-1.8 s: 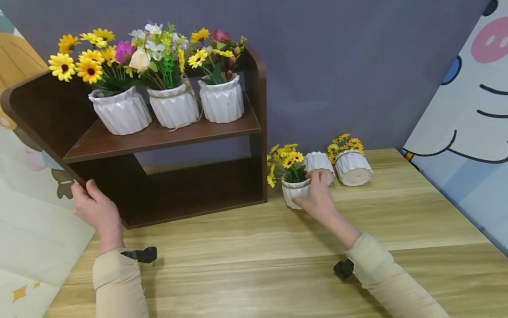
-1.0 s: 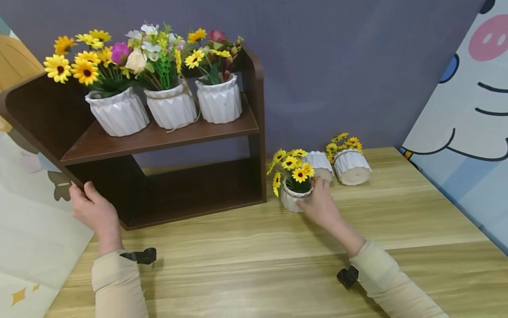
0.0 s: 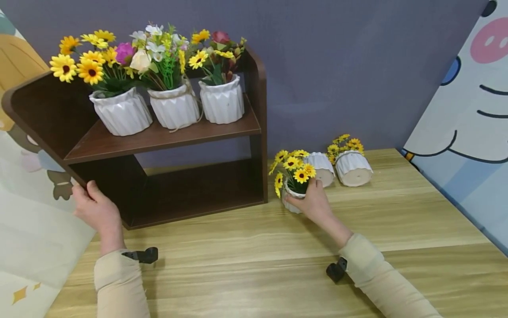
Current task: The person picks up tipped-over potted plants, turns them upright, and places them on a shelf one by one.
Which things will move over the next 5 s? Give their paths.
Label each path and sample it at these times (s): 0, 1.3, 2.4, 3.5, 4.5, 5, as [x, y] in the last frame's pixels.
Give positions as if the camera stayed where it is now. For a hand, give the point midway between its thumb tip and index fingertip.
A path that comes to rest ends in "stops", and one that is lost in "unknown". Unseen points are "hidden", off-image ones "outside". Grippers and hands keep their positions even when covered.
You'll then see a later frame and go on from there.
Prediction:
white pot with yellow flowers: [294, 196] [291, 213] [259, 226] [216, 218] [201, 203] [190, 200]
right hand: [302, 189] [294, 203] [261, 216] [217, 209] [202, 193] [190, 188]

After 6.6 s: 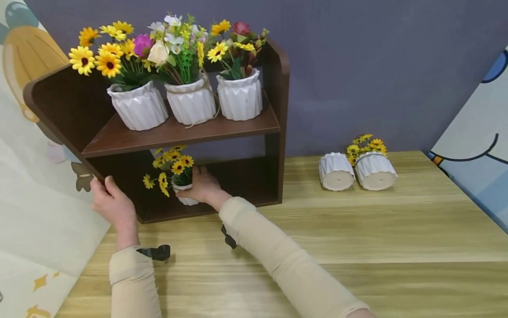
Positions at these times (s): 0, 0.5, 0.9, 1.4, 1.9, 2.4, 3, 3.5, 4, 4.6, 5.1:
right hand: [186, 179] [186, 178] [195, 181] [208, 189] [228, 194] [243, 197] [267, 198] [290, 197] [306, 184] [320, 167] [325, 161]

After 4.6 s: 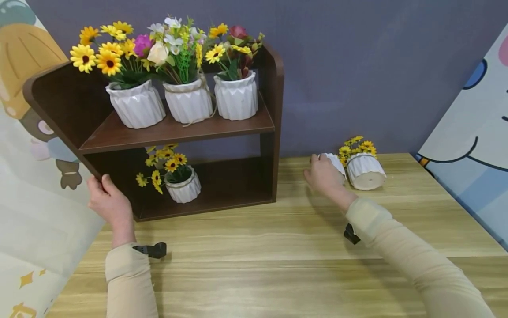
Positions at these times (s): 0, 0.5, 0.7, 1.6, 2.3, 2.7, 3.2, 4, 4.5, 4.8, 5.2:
white pot with red succulent: [329, 170] [328, 171] [327, 172] [327, 172] [326, 174] [327, 175] [331, 179] [339, 187] [341, 189] [337, 191] [334, 192]
right hand: [313, 167] [318, 161] [319, 160] [320, 162] [321, 164] [325, 168] [332, 177] [348, 183] [350, 188] [346, 191] [343, 191]

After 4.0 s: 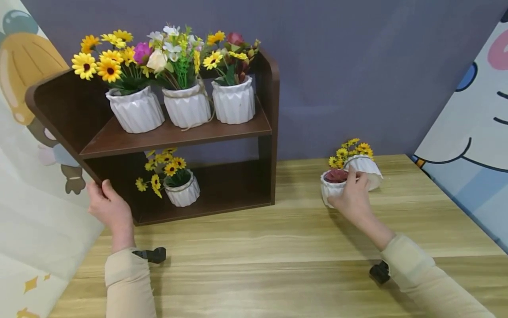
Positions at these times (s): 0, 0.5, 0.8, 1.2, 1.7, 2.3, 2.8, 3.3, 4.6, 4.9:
white pot with red succulent: [336, 188] [338, 190] [334, 193] [331, 193] [330, 194] [323, 197] [304, 205] [282, 217] [226, 197] [221, 192]
right hand: [345, 184] [346, 189] [343, 192] [340, 192] [334, 184] [327, 187] [304, 196] [279, 209] [221, 191] [216, 186]

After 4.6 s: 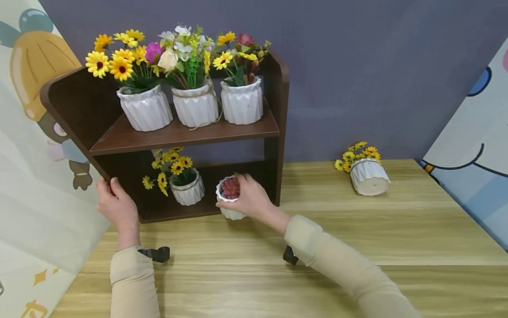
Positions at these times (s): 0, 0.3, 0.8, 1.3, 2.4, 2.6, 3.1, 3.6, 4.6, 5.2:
white pot with red succulent: [232, 197] [226, 192] [220, 189] [217, 187] [210, 183] stops
right hand: [227, 191] [222, 186] [214, 179] [213, 177] [205, 174] [207, 173] [216, 179] [227, 182] [243, 188] [262, 191]

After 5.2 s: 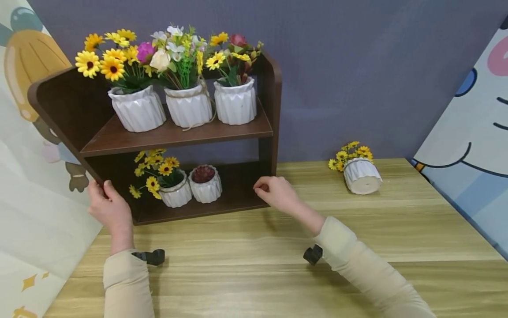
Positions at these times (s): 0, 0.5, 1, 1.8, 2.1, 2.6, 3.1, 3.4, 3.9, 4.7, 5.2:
white pot with yellow flowers: [362, 176] [362, 176] [362, 176] [362, 176] [363, 175] [361, 175] [360, 176] [359, 176] [359, 178] [366, 186] [374, 192]
right hand: [256, 191] [282, 186] [309, 179] [342, 166] [350, 163] [352, 163] [353, 166] [353, 165] [360, 172] [374, 184] [383, 192]

